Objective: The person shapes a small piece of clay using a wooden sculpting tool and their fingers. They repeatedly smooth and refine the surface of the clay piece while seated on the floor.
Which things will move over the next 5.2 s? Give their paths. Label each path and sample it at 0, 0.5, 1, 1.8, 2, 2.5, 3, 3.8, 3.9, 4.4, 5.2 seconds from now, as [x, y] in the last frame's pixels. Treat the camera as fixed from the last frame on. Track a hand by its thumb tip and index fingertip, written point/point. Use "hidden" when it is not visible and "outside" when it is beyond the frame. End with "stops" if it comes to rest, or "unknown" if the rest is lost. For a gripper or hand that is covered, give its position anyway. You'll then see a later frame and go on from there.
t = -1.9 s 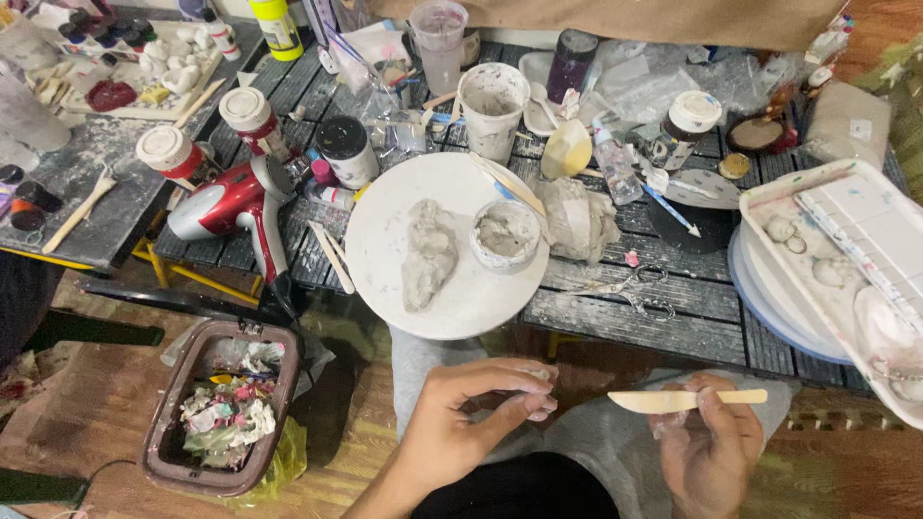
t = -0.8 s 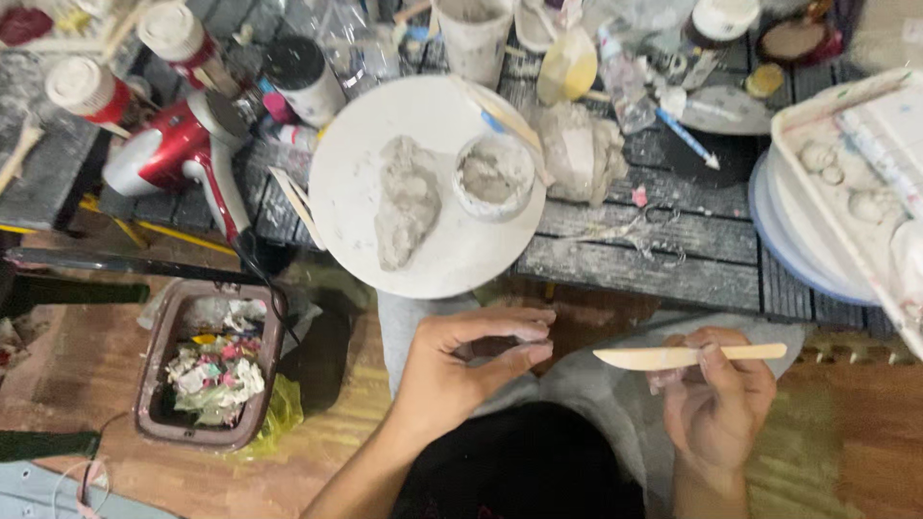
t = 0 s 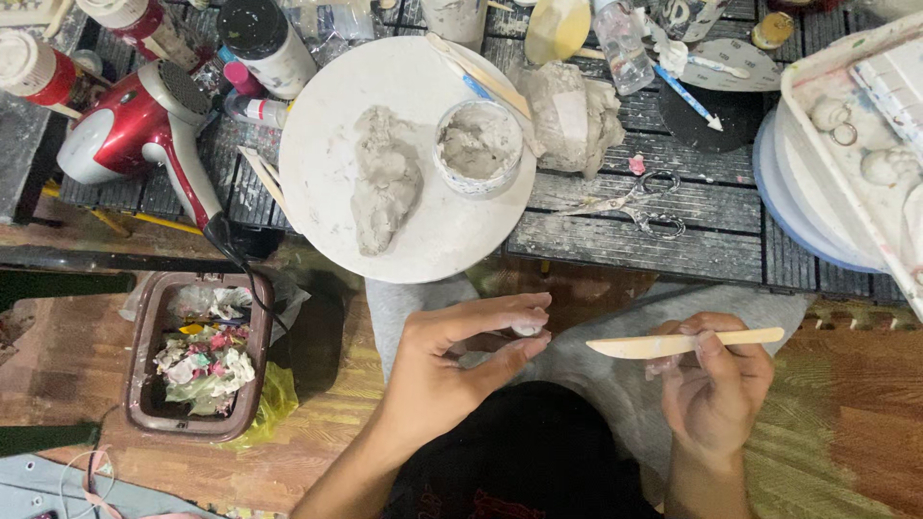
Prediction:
wooden sculpting knife: [685, 343] [651, 408] [626, 419] [596, 416] [606, 316] [444, 257] [432, 240] [428, 225] stops
small clay figurine: [526, 324] [537, 333] [526, 332] [500, 329] [464, 319] [400, 324] [370, 320] [302, 308] [290, 307] stops
left hand: [533, 347]/[543, 312] [537, 358]/[546, 309] [516, 342]/[529, 310] [491, 339]/[494, 312] [455, 329]/[460, 310] [399, 340]/[398, 310] [365, 334]/[364, 302] [300, 327]/[293, 292] [288, 325]/[281, 291] stops
right hand: [711, 338]/[687, 336] [660, 421]/[654, 391] [627, 423]/[633, 399] [582, 431]/[577, 391] [593, 324]/[596, 307] [422, 287]/[401, 247] [404, 284]/[383, 256] [273, 187]/[272, 174] [269, 188]/[272, 173] [276, 196]/[282, 187] [253, 174]/[258, 163]

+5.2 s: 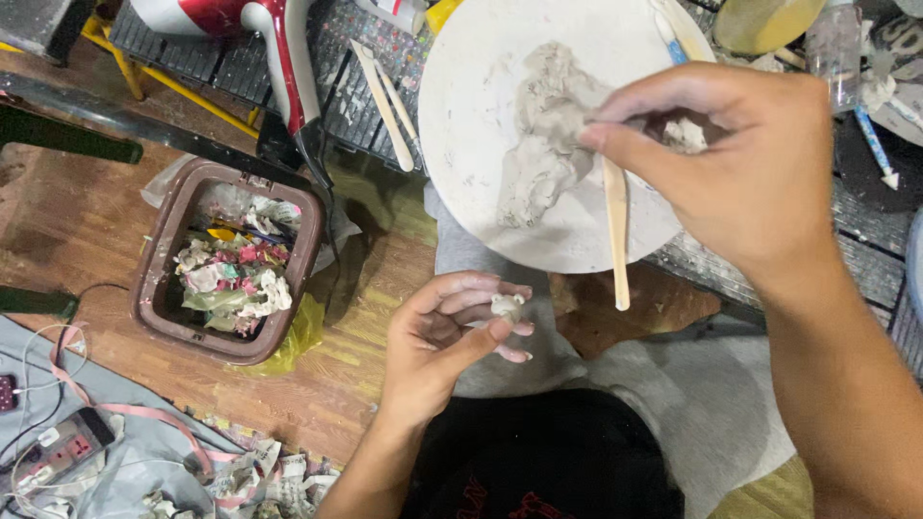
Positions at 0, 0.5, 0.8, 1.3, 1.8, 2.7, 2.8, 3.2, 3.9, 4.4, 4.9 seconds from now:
small clay figurine: [506, 306] [593, 281] [642, 294] [659, 314] [672, 328] [655, 297] [635, 286] [643, 296] [657, 314] [685, 345] [731, 388]
left hand: [500, 327]/[496, 280] [581, 318]/[602, 290] [640, 333]/[653, 305] [650, 352]/[658, 339] [660, 360]/[665, 346] [630, 297]/[647, 299] [614, 276]/[637, 281] [609, 251]/[632, 245] [657, 346]/[664, 292] [685, 377]/[670, 287] [726, 419]/[715, 326]
right hand: [594, 128]/[604, 113] [640, 326]/[676, 283] [662, 336]/[724, 289] [675, 364]/[705, 335] [674, 372]/[699, 354] [666, 363]/[692, 344] [657, 353]/[681, 334] [650, 305]/[672, 287] [717, 336]/[730, 323] [752, 381]/[762, 360] [753, 448]/[786, 429]

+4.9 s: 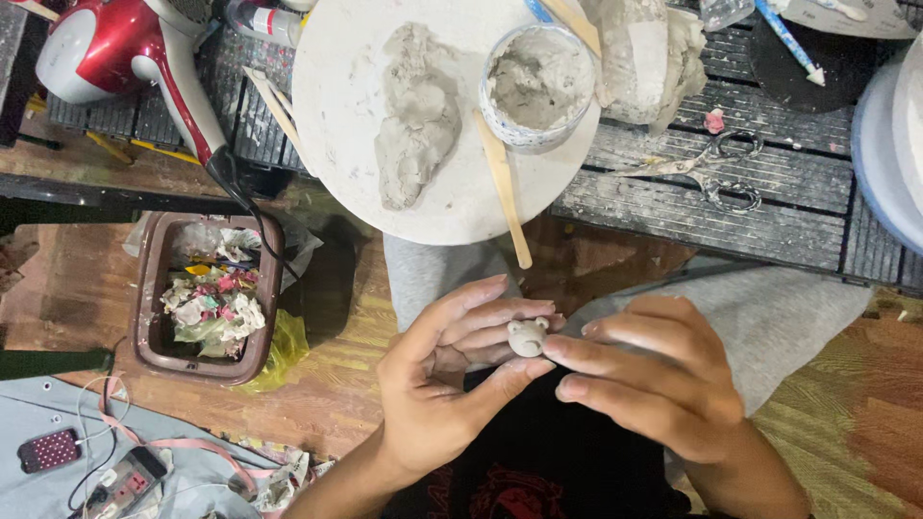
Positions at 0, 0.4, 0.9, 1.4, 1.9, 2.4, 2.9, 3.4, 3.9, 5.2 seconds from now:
small clay figurine: [526, 337] [533, 336] [533, 338] [572, 328] [521, 300] [491, 307] [502, 322] [508, 329] [513, 346] [520, 362]
left hand: [530, 369]/[501, 280] [538, 366]/[507, 273] [538, 372]/[506, 279] [573, 366]/[552, 273] [526, 334]/[499, 250] [496, 342]/[491, 281] [497, 351]/[502, 293] [508, 361]/[516, 307] [512, 376]/[527, 321] [513, 396]/[513, 343]
right hand: [561, 393]/[576, 369] [576, 383]/[601, 370] [599, 371]/[630, 362] [652, 361]/[694, 351] [595, 331]/[626, 317] [550, 332]/[557, 315] [530, 355]/[559, 272] [537, 358]/[553, 268] [549, 390]/[536, 306] [546, 394]/[552, 358]

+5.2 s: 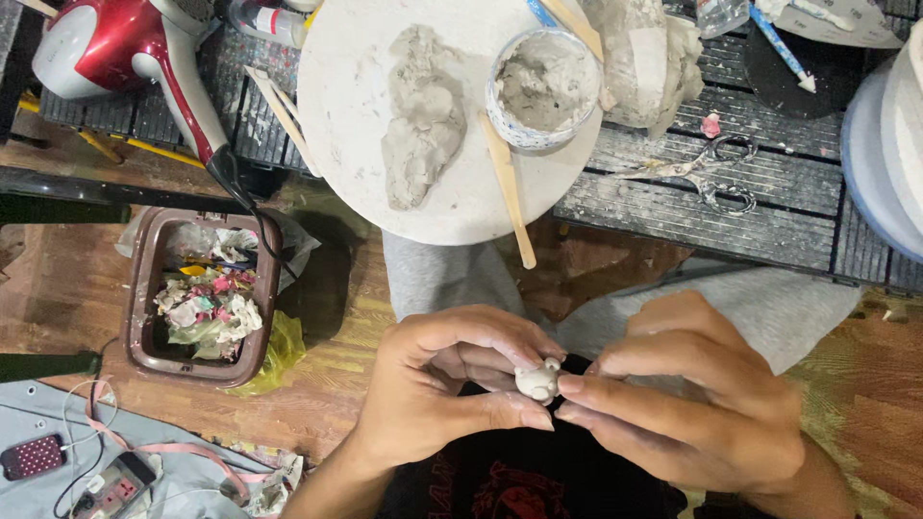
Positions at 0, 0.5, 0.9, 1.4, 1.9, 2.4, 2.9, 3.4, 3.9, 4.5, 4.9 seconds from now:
wooden sculpting knife: [508, 189] [508, 189] [508, 189] [508, 189] [508, 189] [509, 190] [743, 323] [717, 422] [720, 423] [722, 431] [744, 450]
small clay figurine: [538, 381] [537, 379] [538, 377] [537, 373] [533, 362] [499, 322] [506, 336] [535, 362] stops
left hand: [530, 415]/[530, 361] [533, 415]/[532, 366] [536, 412]/[535, 364] [536, 405]/[535, 363] [532, 397]/[526, 343] [500, 348]/[507, 321] [506, 367]/[504, 308] [536, 390]/[535, 347] [535, 394]/[535, 347] [533, 392]/[535, 330] [533, 395]/[535, 344]
right hand: [564, 413]/[574, 379] [559, 391]/[576, 373] [550, 398]/[570, 372] [556, 392]/[572, 371] [601, 369]/[604, 356] [519, 264]/[500, 214] [773, 331]/[760, 328] [771, 447]/[744, 416] [759, 447]/[738, 421] [774, 465]/[747, 439] [777, 473]/[759, 467]

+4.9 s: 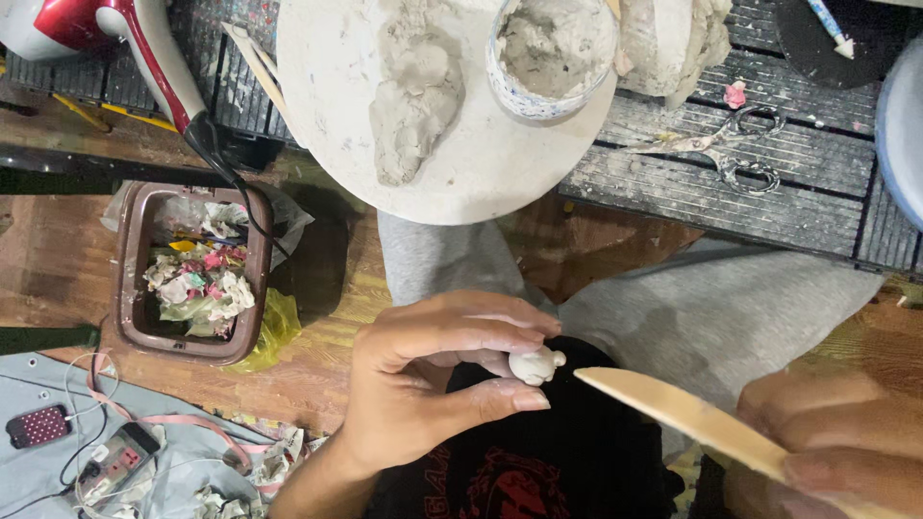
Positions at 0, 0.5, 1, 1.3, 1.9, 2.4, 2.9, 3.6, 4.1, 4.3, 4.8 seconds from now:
wooden sculpting knife: [750, 448] [724, 476] [720, 475] [719, 477] [716, 484] [717, 490] [708, 491] [727, 405] [731, 408] stops
right hand: [785, 474]/[765, 467] [747, 487]/[743, 462] [748, 502]/[743, 470] [743, 494]/[738, 458] [756, 511]/[748, 488] [746, 500]/[742, 493] [756, 508]/[757, 500] [781, 400]/[757, 383] [783, 401]/[766, 385] stops

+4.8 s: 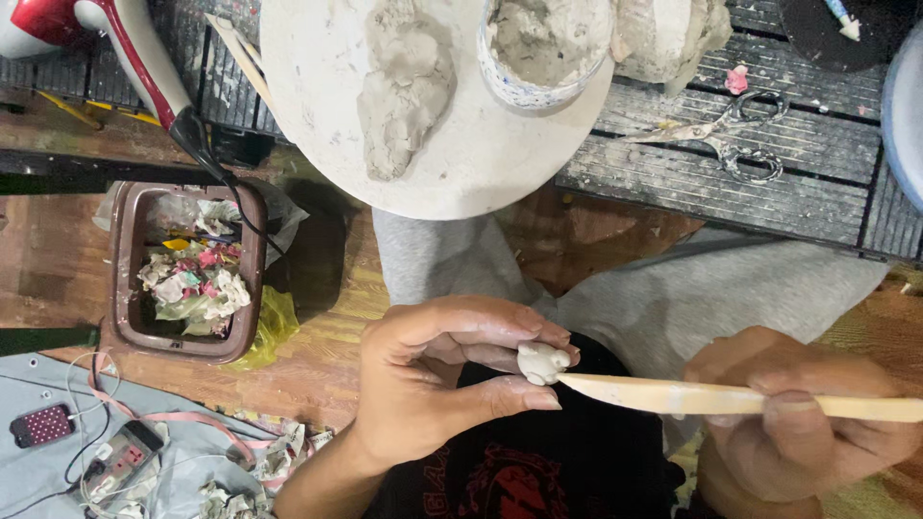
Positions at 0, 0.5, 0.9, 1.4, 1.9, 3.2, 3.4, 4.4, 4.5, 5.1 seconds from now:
wooden sculpting knife: [741, 402] [742, 387] outside [846, 254] [851, 295] [844, 409] [845, 415] [825, 433] [830, 432] [875, 428]
small clay figurine: [541, 362] [547, 345] [667, 129] [647, 190] [646, 224] [672, 310] [676, 314] [676, 327] [676, 327] [664, 295]
left hand: [532, 399]/[530, 328] [536, 378]/[534, 310] [654, 176]/[653, 111] [628, 221]/[635, 177] [635, 251]/[635, 193] [657, 334]/[665, 267] [666, 327]/[671, 272] [674, 343]/[678, 286] [677, 346]/[677, 288] [637, 313]/[648, 265]
right hand: [793, 396]/[771, 375] [794, 390]/[779, 372] outside [900, 265]/[878, 247] [912, 300]/[859, 284] outside/[911, 405] outside/[911, 413] [874, 455]/[879, 440] [881, 454]/[885, 443] outside/[922, 406]

